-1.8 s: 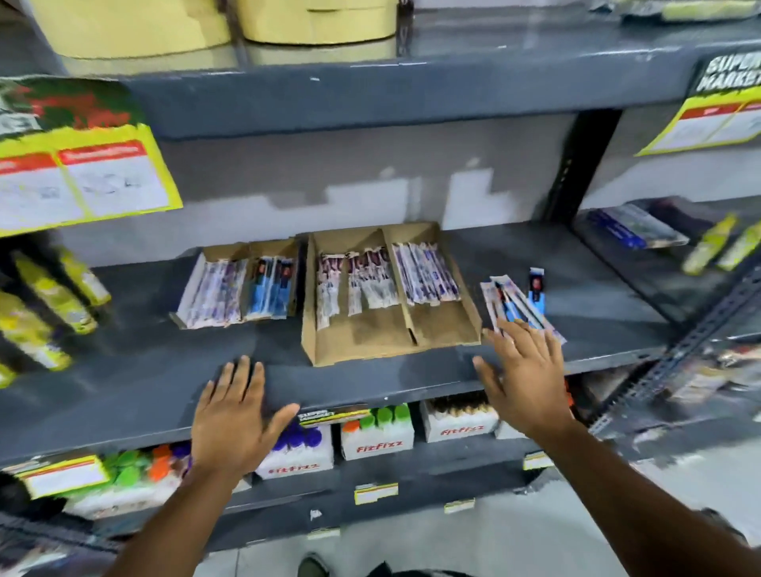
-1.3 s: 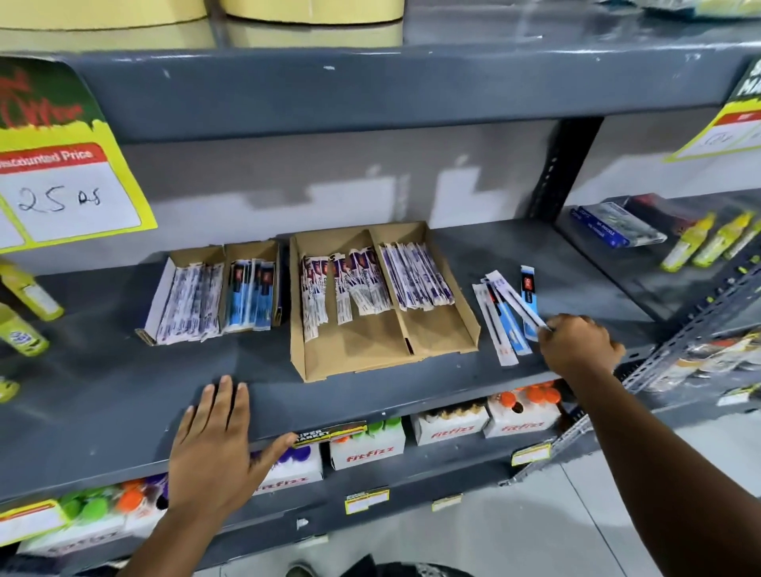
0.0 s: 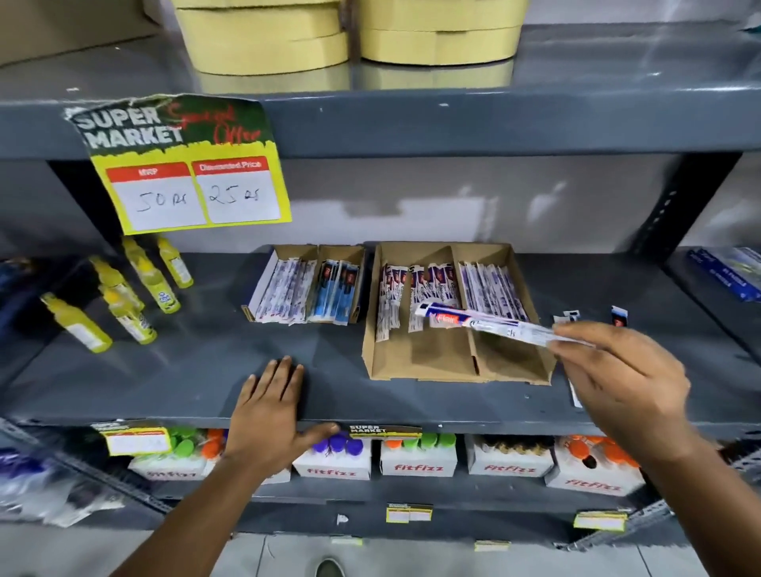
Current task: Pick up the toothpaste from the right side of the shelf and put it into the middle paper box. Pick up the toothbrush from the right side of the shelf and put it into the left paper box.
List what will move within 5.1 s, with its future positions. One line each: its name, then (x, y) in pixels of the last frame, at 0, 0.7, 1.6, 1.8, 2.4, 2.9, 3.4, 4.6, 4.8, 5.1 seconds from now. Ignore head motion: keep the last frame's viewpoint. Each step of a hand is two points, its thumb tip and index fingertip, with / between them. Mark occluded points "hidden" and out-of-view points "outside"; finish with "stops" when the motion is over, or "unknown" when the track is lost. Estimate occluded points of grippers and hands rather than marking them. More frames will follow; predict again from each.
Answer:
white and purple Ezee-click packet: (497, 325) (405, 279) hidden hidden hidden hidden hidden hidden hidden hidden
blue toothbrush packet: (620, 316) (620, 316) (620, 316) (616, 342) (632, 307) (439, 271) (331, 270) hidden hidden hidden
blue toothbrush packet: (572, 316) (572, 316) (572, 316) (572, 316) (572, 316) (572, 316) (572, 316) (595, 342) (608, 345) (591, 312)
left hand: (336, 417)/(299, 362) (334, 419)/(298, 372) (334, 418)/(291, 384) stops
right hand: (561, 338)/(555, 336) (418, 341)/(410, 320) (606, 387)/(611, 392) (607, 372)/(618, 386) (654, 348)/(653, 353) (478, 315)/(477, 303) (349, 293)/(337, 278) (618, 380)/(637, 382) (625, 379)/(639, 388) (595, 341)/(599, 330)

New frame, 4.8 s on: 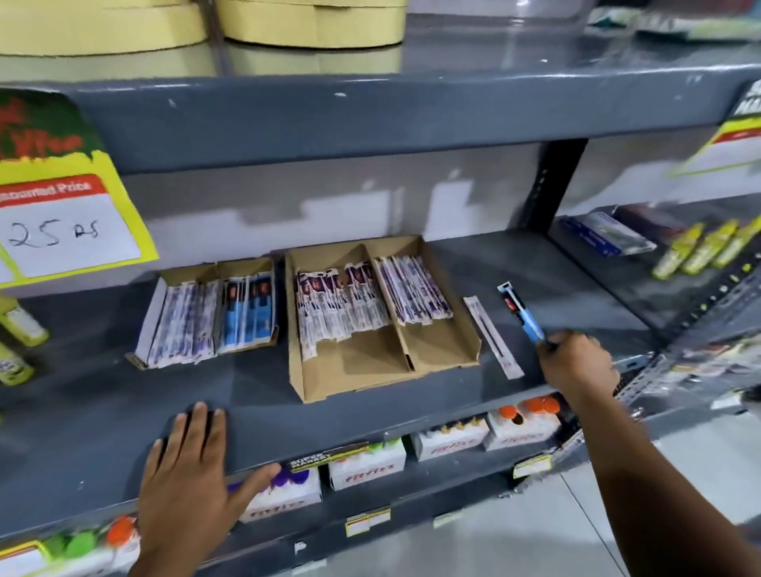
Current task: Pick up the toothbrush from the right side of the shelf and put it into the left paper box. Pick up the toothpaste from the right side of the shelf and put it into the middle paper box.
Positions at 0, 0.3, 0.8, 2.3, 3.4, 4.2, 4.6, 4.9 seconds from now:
blue toothbrush packet: (524, 318) (509, 292) (293, 269) hidden hidden hidden hidden hidden
white and purple toothpaste packet: (493, 338) (493, 338) (493, 338) hidden (411, 336) (390, 368) (364, 289) (347, 277)
left hand: (273, 462)/(213, 428) (275, 457)/(215, 429) (277, 457)/(219, 412) (272, 461)/(217, 422) (276, 458)/(218, 419) (274, 457)/(219, 410) (271, 458)/(216, 421) (274, 459)/(216, 410)
right hand: (541, 345)/(552, 350) (514, 317)/(516, 306) (295, 323)/(297, 282) (413, 289)/(412, 279) (476, 313)/(472, 313) (446, 336)/(448, 335) (427, 308)/(410, 310) (382, 306)/(366, 293)

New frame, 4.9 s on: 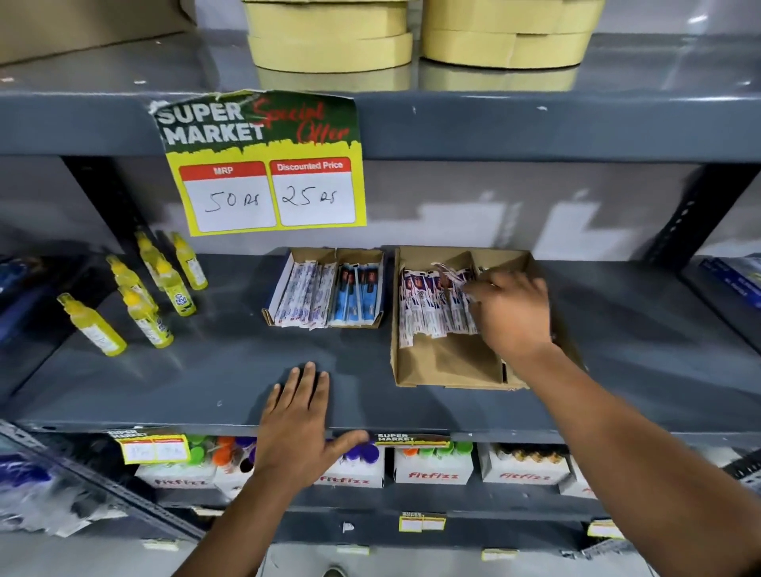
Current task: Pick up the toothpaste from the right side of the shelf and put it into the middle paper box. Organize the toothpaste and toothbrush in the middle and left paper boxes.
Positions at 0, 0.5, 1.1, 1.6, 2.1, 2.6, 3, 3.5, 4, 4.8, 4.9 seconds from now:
left hand: (366, 425)/(321, 372) (364, 428)/(323, 367) (367, 430)/(322, 380) (365, 426)/(321, 367) (364, 427)/(321, 364) (365, 426)/(323, 363) (365, 426)/(323, 386) (276, 427)/(243, 379) (277, 421)/(242, 373) stops
right hand: (485, 311)/(472, 296) (468, 320)/(460, 318) (419, 346)/(425, 341) (409, 336)/(415, 328) (410, 331)/(411, 306) (419, 306)/(410, 289) (309, 317)/(312, 311) (317, 309)/(330, 299) (318, 299)/(336, 288) (321, 301)/(343, 274) (321, 306)/(334, 277)

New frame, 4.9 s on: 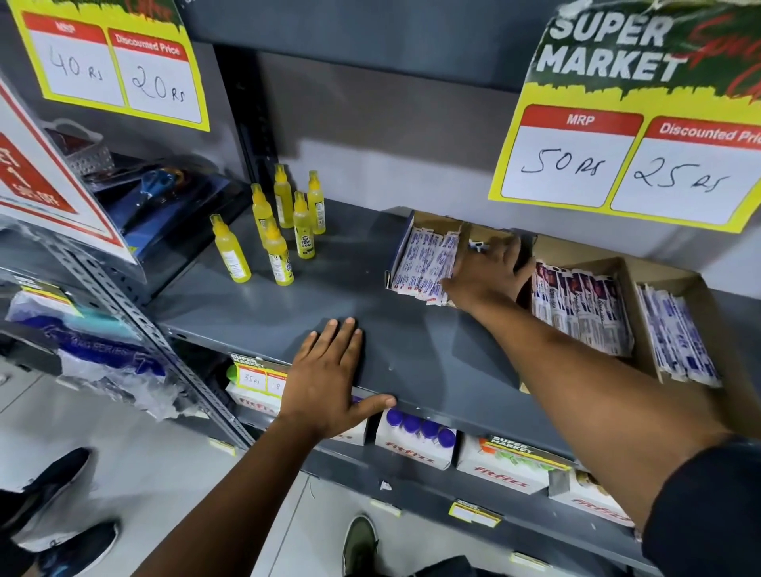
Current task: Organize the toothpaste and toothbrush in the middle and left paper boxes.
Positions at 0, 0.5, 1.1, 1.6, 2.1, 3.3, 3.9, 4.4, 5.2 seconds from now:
slim pale purple printed packet: hidden hidden hidden hidden hidden hidden hidden (437, 250) (453, 254)
left hand: (393, 390)/(358, 327) (394, 391)/(358, 328) (394, 376)/(352, 339) stops
right hand: (443, 281)/(461, 252) (438, 296)/(443, 269) (696, 335)/(703, 319) (447, 280)/(432, 260) (421, 289)/(406, 267) (416, 294)/(409, 267) (407, 294)/(409, 272) (417, 288)/(426, 295) (481, 250)/(479, 251)

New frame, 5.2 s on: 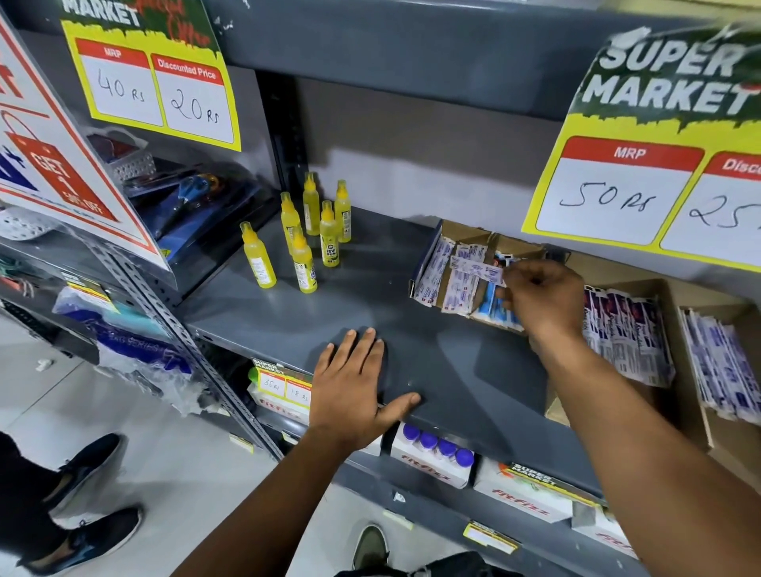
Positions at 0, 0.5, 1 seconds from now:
slim pale purple printed packet: (479, 270) (447, 287) (455, 264)
right hand: (509, 268)/(507, 269) (431, 323)/(441, 305) (458, 310)/(448, 298)

